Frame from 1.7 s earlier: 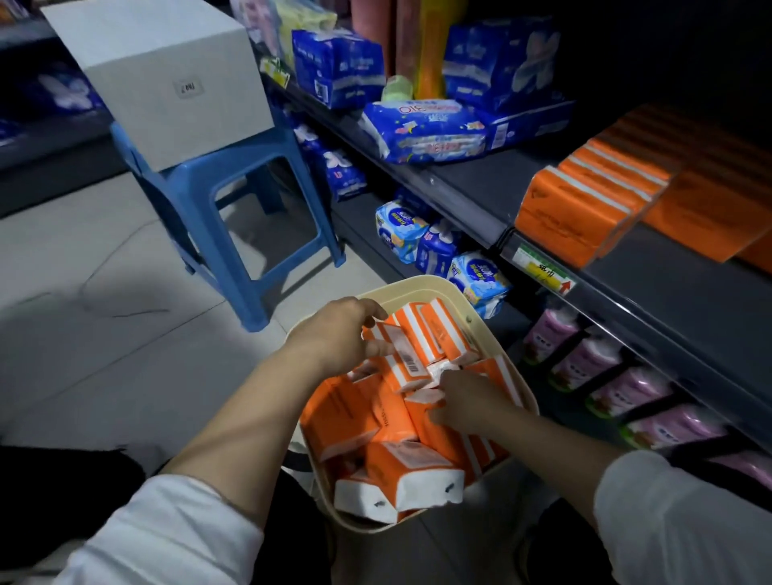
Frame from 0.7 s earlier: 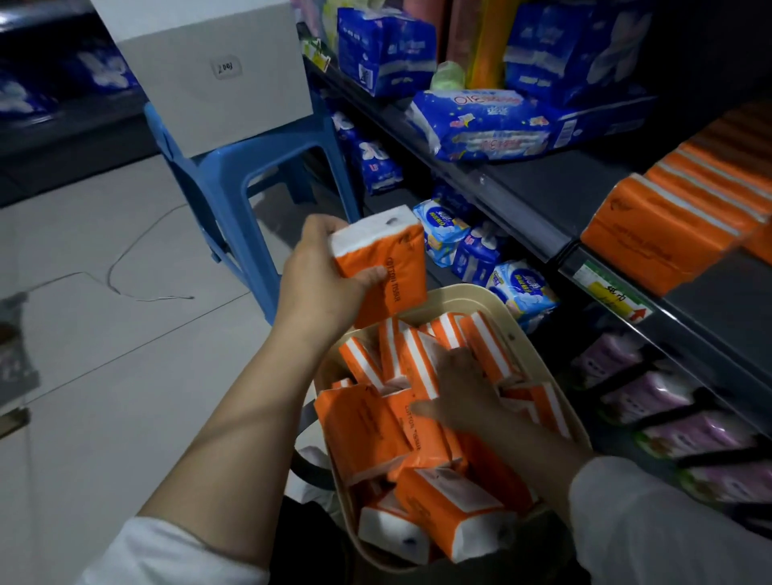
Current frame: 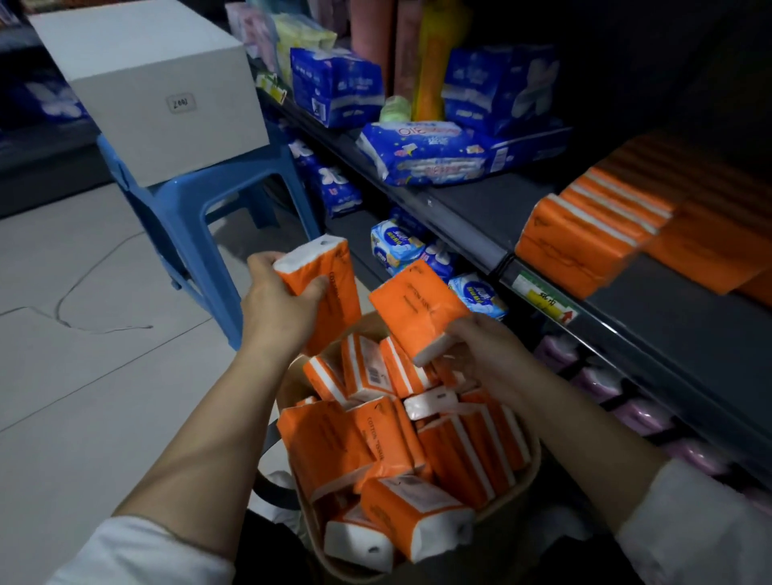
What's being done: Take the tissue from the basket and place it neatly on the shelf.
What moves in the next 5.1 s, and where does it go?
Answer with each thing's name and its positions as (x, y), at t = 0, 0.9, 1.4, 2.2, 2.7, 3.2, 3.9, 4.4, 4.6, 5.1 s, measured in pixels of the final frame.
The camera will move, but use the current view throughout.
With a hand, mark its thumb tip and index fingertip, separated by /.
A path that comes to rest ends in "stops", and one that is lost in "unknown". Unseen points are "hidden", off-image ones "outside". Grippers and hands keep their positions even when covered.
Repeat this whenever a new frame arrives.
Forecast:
orange tissue pack: (323, 289) (422, 313) (486, 335) (528, 335) (542, 326) (691, 296) (680, 265) (689, 256) stops
orange tissue pack: (420, 310) (534, 296) (742, 303) (705, 259) (736, 236) stops
orange tissue pack: (323, 447) (323, 447) (323, 447) (323, 447) (323, 447) (323, 447) (323, 447) (323, 447) (323, 447) (340, 449)
left hand: (321, 267)/(285, 251) (419, 279)/(403, 274) (491, 320)/(477, 299) (540, 329)/(521, 303) (554, 329)/(538, 298) (517, 350)/(520, 323) (454, 342)/(454, 322) (362, 345)/(359, 317) (320, 354)/(317, 324) (280, 400)/(275, 371)
right hand: (445, 335)/(431, 351) (574, 313)/(588, 276) outside (742, 274)/outside (626, 335)/(621, 285) (749, 313)/(760, 262) (721, 272)/(748, 237) (443, 372)/(438, 332) (369, 427)/(359, 386) (315, 430)/(335, 408)

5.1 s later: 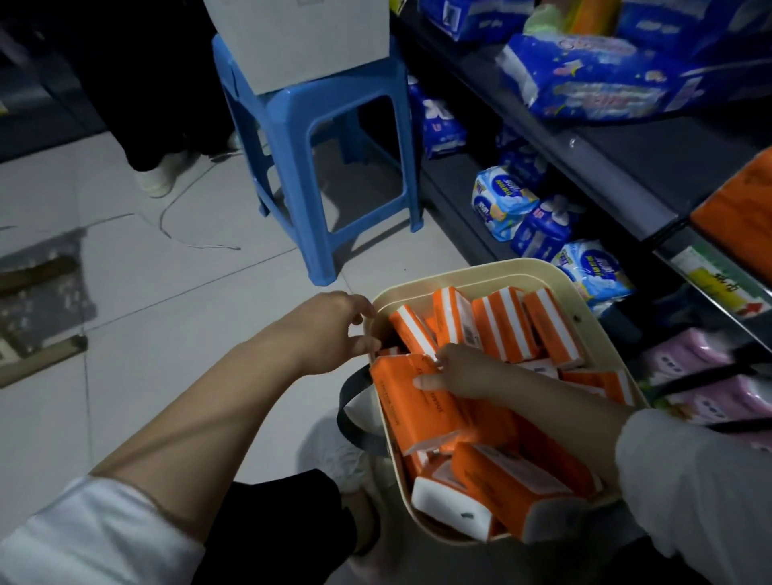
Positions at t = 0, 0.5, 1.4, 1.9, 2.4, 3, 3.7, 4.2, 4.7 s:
orange tissue pack: (417, 402) (411, 399) (495, 312) (708, 342) outside outside outside outside outside
orange tissue pack: hidden hidden (586, 288) outside outside outside outside stops
left hand: (383, 342)/(376, 311) (418, 363)/(395, 355) (479, 284)/(494, 272) (721, 346)/(743, 296) outside outside (716, 380)/(767, 326) (669, 394)/(699, 358) (622, 378)/(634, 343)
right hand: (407, 379)/(424, 360) (424, 364)/(423, 349) (638, 321)/(626, 305) outside outside outside outside outside outside

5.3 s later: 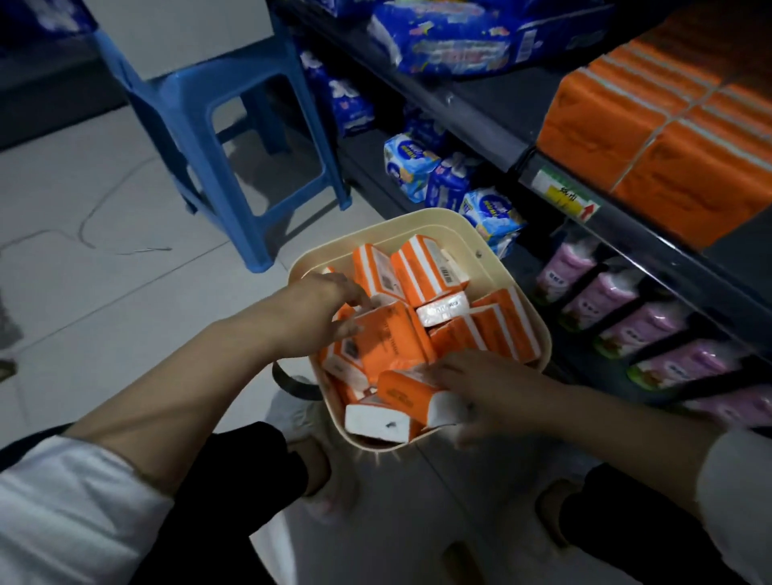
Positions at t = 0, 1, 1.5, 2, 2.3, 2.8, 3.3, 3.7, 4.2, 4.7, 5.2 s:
orange tissue pack: (422, 396) (392, 267) (399, 249) (495, 204) (558, 159) (755, 84) (709, 133) outside outside outside outside
orange tissue pack: (458, 339) (465, 356) (469, 316) (578, 271) (726, 217) outside outside outside stops
left hand: (365, 327)/(374, 305) (396, 282)/(365, 245) (400, 251)/(379, 209) (554, 304)/(536, 234) (636, 264)/(621, 210) outside outside/(758, 68) outside outside (697, 196)/(750, 159) (706, 190)/(751, 115)
right hand: (448, 437)/(412, 369) (449, 337)/(464, 300) (478, 301)/(486, 274) (579, 243)/(582, 180) (725, 255)/(757, 189) outside outside outside outside outside outside

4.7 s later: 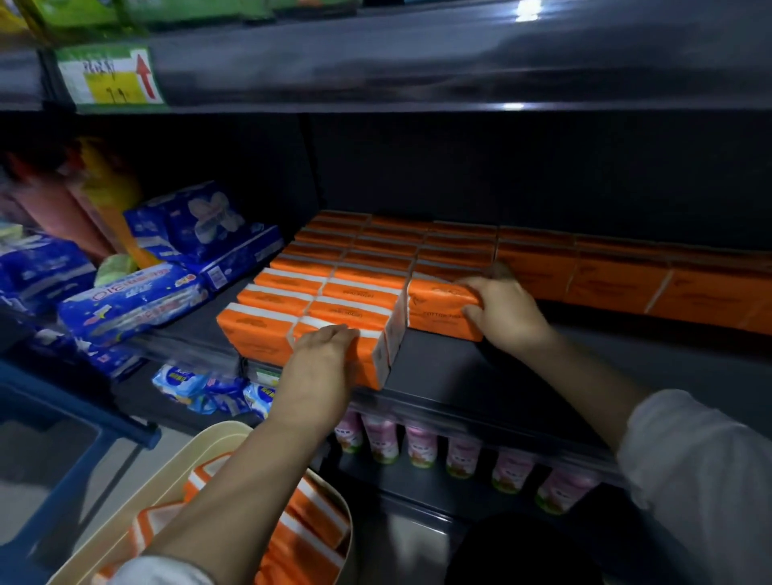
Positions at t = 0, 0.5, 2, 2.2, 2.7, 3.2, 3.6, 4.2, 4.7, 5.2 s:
orange tissue pack: hidden hidden (196, 532) (164, 511) (157, 505) (125, 486) (231, 491) (323, 420) (377, 387) (450, 350)
orange tissue pack: hidden hidden (265, 545) (265, 545) (278, 528) (251, 501) (379, 442) (428, 325) (438, 307) (438, 307)
left hand: (338, 365)/(356, 326) (314, 381)/(310, 324) (185, 545)/(176, 490) (152, 525)/(119, 488) (141, 509)/(102, 487) (103, 496)/(43, 474) (216, 504)/(147, 451) (301, 423)/(253, 388) (356, 384)/(318, 341) (340, 380)/(349, 324)
right hand: (465, 303)/(453, 274) (461, 313)/(465, 266) (191, 526)/(181, 466) (240, 480)/(257, 447) (298, 514)/(306, 486) (290, 454)/(271, 437) (406, 418)/(385, 374) (442, 315)/(440, 298) (418, 339)/(409, 298) (473, 351)/(471, 320)

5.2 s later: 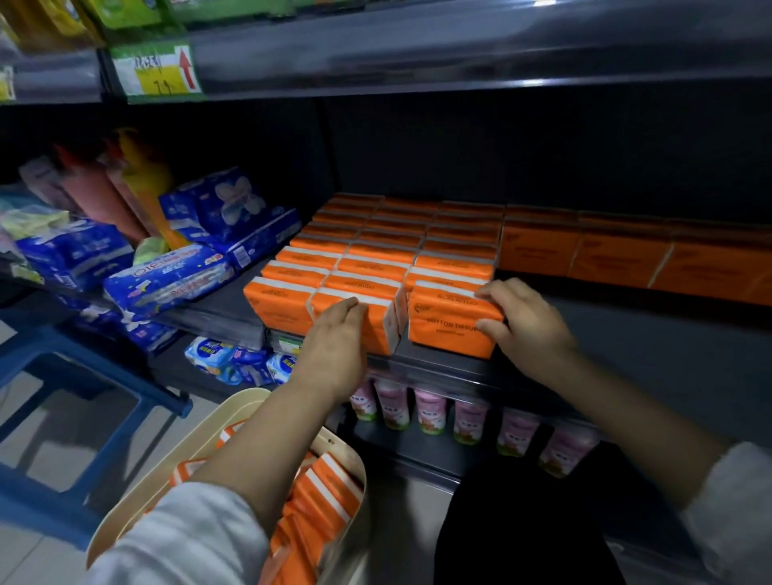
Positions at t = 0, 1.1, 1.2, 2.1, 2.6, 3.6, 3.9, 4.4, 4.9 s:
orange tissue pack: (455, 317) (445, 302) stops
orange tissue pack: (222, 564) (222, 564) (222, 564) (195, 545) (101, 473) (130, 440) (175, 431) (290, 447) (348, 418)
orange tissue pack: hidden hidden hidden hidden (226, 557) (255, 446) (323, 407) (429, 338) (431, 334)
left hand: (354, 343)/(362, 293) (164, 482)/(162, 447) (154, 479)/(151, 449) (148, 529)/(145, 464) (105, 484)/(69, 460) (146, 438)/(97, 438) (187, 430)/(148, 415) (290, 450)/(258, 425) (339, 418)/(314, 392)
right hand: (476, 317)/(474, 289) (286, 447)/(283, 402) (266, 463)/(267, 417) (214, 548)/(215, 516) (222, 510)/(242, 505) (282, 441)/(278, 449) (343, 397)/(344, 366) (457, 350)/(445, 319) (455, 349)/(451, 320)

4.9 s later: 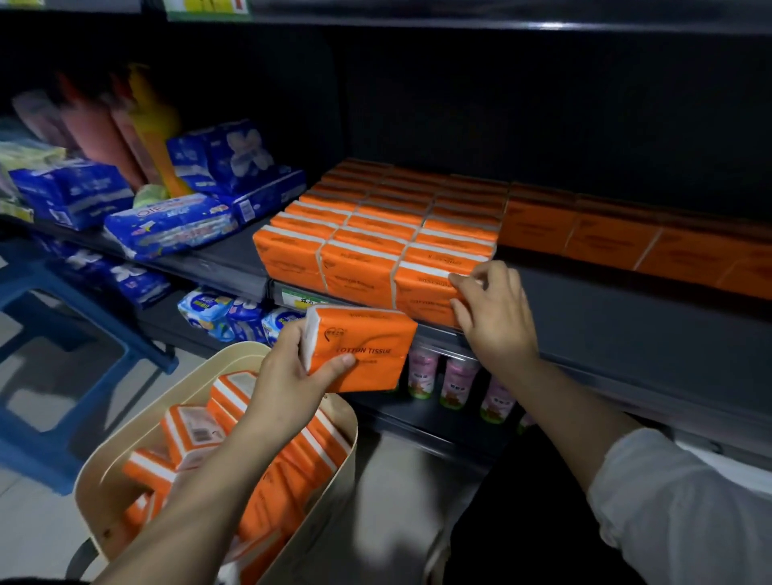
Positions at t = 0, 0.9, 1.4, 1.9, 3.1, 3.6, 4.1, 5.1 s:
orange tissue pack: (359, 349) (476, 304) (581, 275) (541, 235) (515, 248) hidden hidden hidden
orange tissue pack: hidden hidden hidden hidden hidden (221, 400) (233, 402) (84, 399)
left hand: (348, 352)/(326, 326) (451, 307)/(438, 271) (479, 255)/(470, 231) (467, 262)/(458, 243) (229, 380)/(226, 365) (143, 394)/(144, 370) (139, 410)/(149, 379) (84, 411)/(50, 381)
right hand: (457, 303)/(456, 276) (496, 300)/(499, 255) (595, 282)/(609, 254) (553, 241)/(563, 207) (340, 316)/(334, 283) (248, 400)/(249, 368) (244, 420)/(251, 374) (188, 493)/(173, 458)

